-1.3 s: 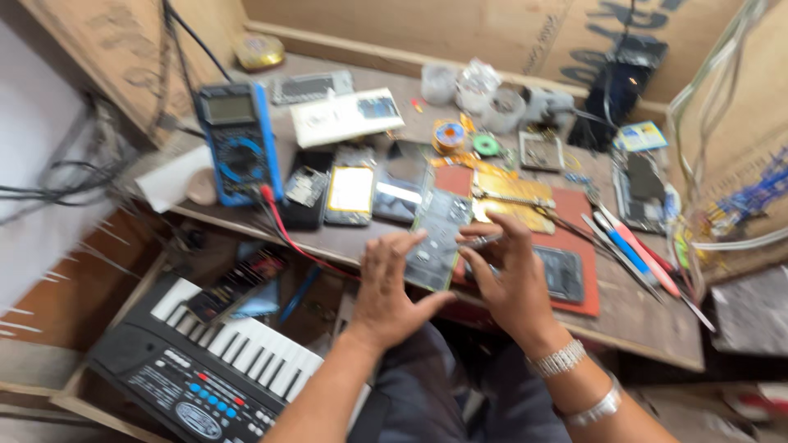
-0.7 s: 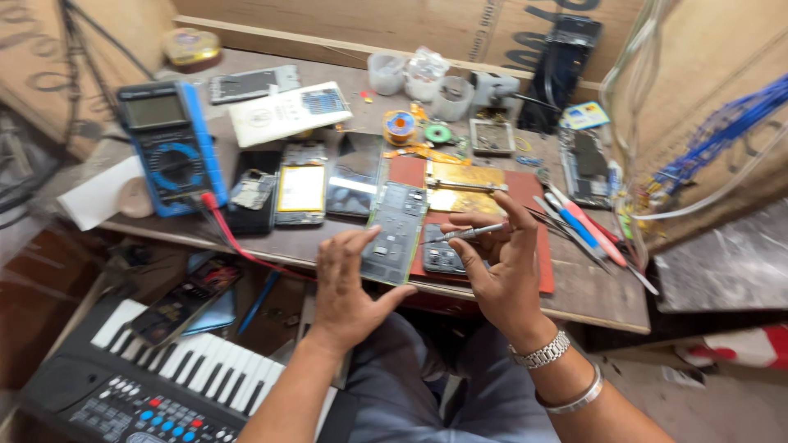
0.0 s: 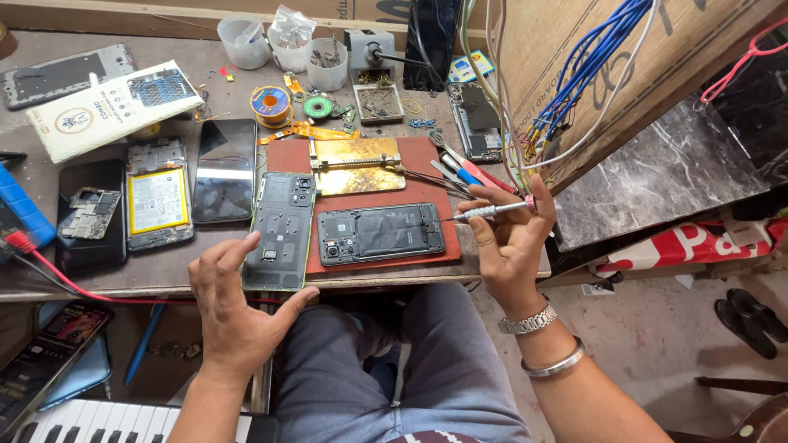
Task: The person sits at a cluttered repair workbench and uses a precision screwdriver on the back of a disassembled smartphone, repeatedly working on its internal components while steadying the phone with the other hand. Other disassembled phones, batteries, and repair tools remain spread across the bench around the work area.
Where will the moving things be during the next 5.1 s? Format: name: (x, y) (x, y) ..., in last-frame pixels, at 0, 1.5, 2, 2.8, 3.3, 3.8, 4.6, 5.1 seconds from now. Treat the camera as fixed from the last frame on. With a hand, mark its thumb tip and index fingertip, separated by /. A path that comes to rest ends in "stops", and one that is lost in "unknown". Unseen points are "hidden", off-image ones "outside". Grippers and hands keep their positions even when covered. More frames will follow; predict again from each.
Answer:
silver precision screwdriver with pink cap: (495, 209) (477, 213) (476, 212) (449, 204) (443, 201) (448, 203) (451, 198) (438, 188)
right hand: (473, 220)/(533, 175) (461, 224)/(503, 185) (464, 222)/(502, 179) (435, 197)/(437, 168) (453, 191)/(449, 158) (444, 188)/(453, 152) (453, 183)/(453, 153) (420, 205)/(460, 139)

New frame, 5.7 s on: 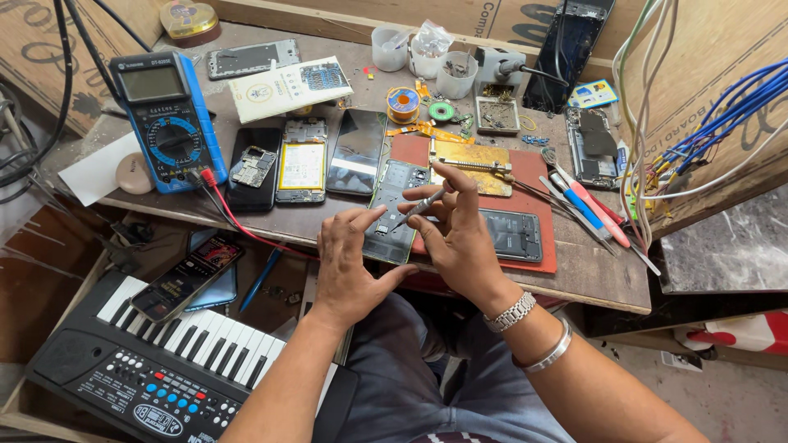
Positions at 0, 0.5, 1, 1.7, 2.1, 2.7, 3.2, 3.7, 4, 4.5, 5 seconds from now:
silver precision screwdriver with pink cap: (422, 206) (438, 206) (599, 220) (601, 228) (601, 227) (604, 229) (605, 229) (578, 210) stops
right hand: (414, 221)/(434, 167) (427, 222)/(451, 169) (578, 225)/(646, 191) (583, 234)/(641, 200) (582, 234)/(640, 199) (587, 234)/(644, 201) (588, 234)/(646, 201) (565, 226)/(588, 179) (571, 199)/(588, 170) (581, 198)/(591, 169) (583, 203)/(599, 171)

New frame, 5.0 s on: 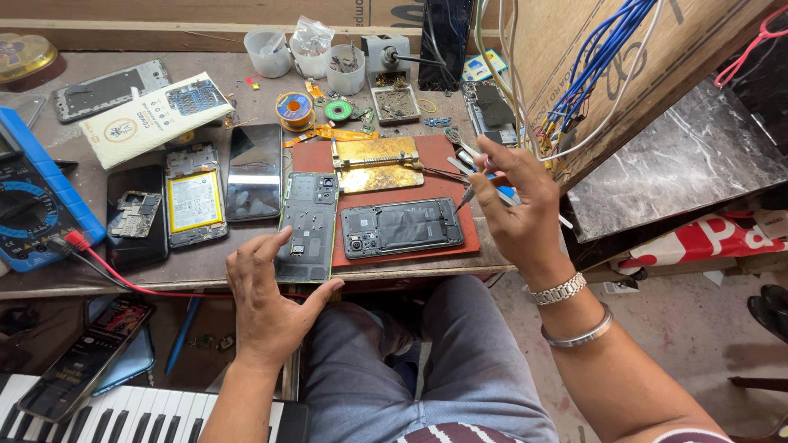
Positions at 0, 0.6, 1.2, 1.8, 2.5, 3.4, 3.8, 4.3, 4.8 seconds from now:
silver precision screwdriver with pink cap: (472, 190) (471, 188) (473, 187) (476, 183) (376, 229) (335, 235) (389, 221) (515, 208) (512, 212)
left hand: (340, 285)/(287, 228) (341, 285)/(287, 228) (341, 286)/(287, 231) (340, 279)/(285, 226) (340, 280)/(285, 225) (339, 281)/(284, 225) (338, 282)/(284, 229) (340, 285)/(284, 233) (373, 280)/(363, 249)
right hand: (478, 178)/(484, 145) (471, 181)/(478, 143) (464, 192)/(477, 148) (463, 195)/(488, 144) (373, 239)/(394, 214) (335, 246)/(349, 220) (386, 232)/(411, 203) (510, 210)/(544, 185) (504, 213)/(533, 192)

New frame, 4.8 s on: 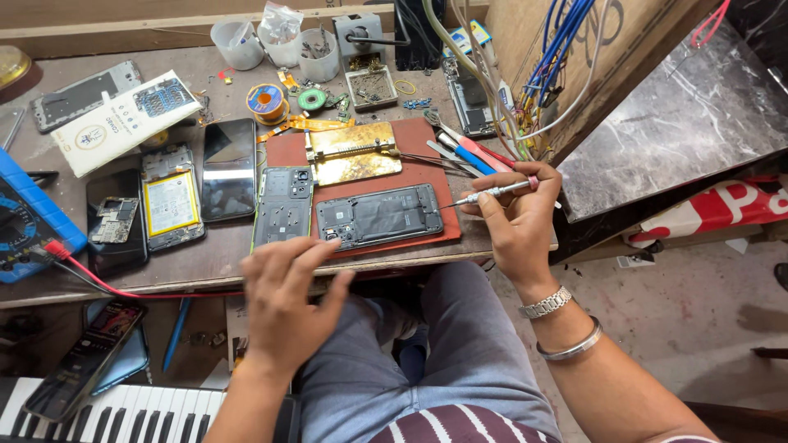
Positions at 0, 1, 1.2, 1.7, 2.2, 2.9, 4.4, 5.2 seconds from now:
silver precision screwdriver with pink cap: (495, 192) (490, 194) (495, 194) (490, 196) (461, 185) (446, 181) (446, 178) (437, 164)
left hand: (348, 272)/(333, 242) (445, 254)/(429, 210) (445, 255)/(428, 207) (438, 253)/(420, 213) (430, 271)/(416, 230) (412, 293)/(414, 266) stops
right hand: (486, 193)/(516, 169) (481, 197)/(511, 171) (485, 197)/(522, 164) (479, 201)/(512, 169) (451, 200)/(461, 150) (421, 188)/(424, 128) (445, 161)/(435, 122) (425, 180)/(440, 122)

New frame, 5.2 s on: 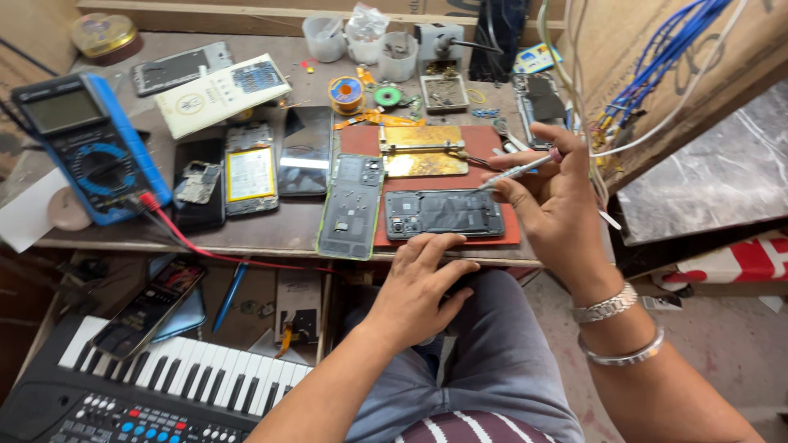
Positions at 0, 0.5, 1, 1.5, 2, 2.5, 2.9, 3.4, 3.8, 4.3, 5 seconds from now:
silver precision screwdriver with pink cap: (517, 171) (395, 180) (394, 180) (419, 176) (544, 189) (498, 192) (487, 194) (502, 173) (497, 178) (491, 175) (499, 173)
right hand: (501, 185)/(528, 132) (391, 189)/(402, 149) (387, 187)/(398, 150) (412, 185)/(430, 142) (532, 195)/(572, 151) (490, 206)/(519, 145) (464, 204)/(471, 159) (492, 168)/(488, 175) (480, 185)/(509, 127) (474, 185)/(516, 128) (480, 183)/(524, 127)

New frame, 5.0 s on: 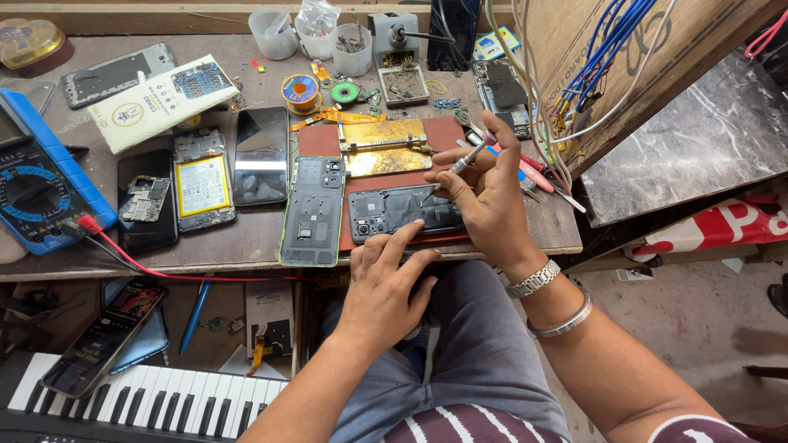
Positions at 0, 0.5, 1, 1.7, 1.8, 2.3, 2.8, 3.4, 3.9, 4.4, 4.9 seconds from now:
silver precision screwdriver with pink cap: (461, 165) (521, 178) (526, 196) (521, 198) (521, 198) (518, 202) (490, 200) (493, 203) (496, 201) (483, 172) (457, 176)
right hand: (442, 177)/(481, 116) (500, 185)/(558, 136) (504, 203)/(558, 157) (500, 206)/(552, 158) (500, 206)/(550, 159) (490, 211)/(539, 165) (482, 194)/(498, 171) (492, 193)/(516, 173) (497, 187)/(516, 169) (474, 185)/(511, 131) (452, 186)/(480, 133)

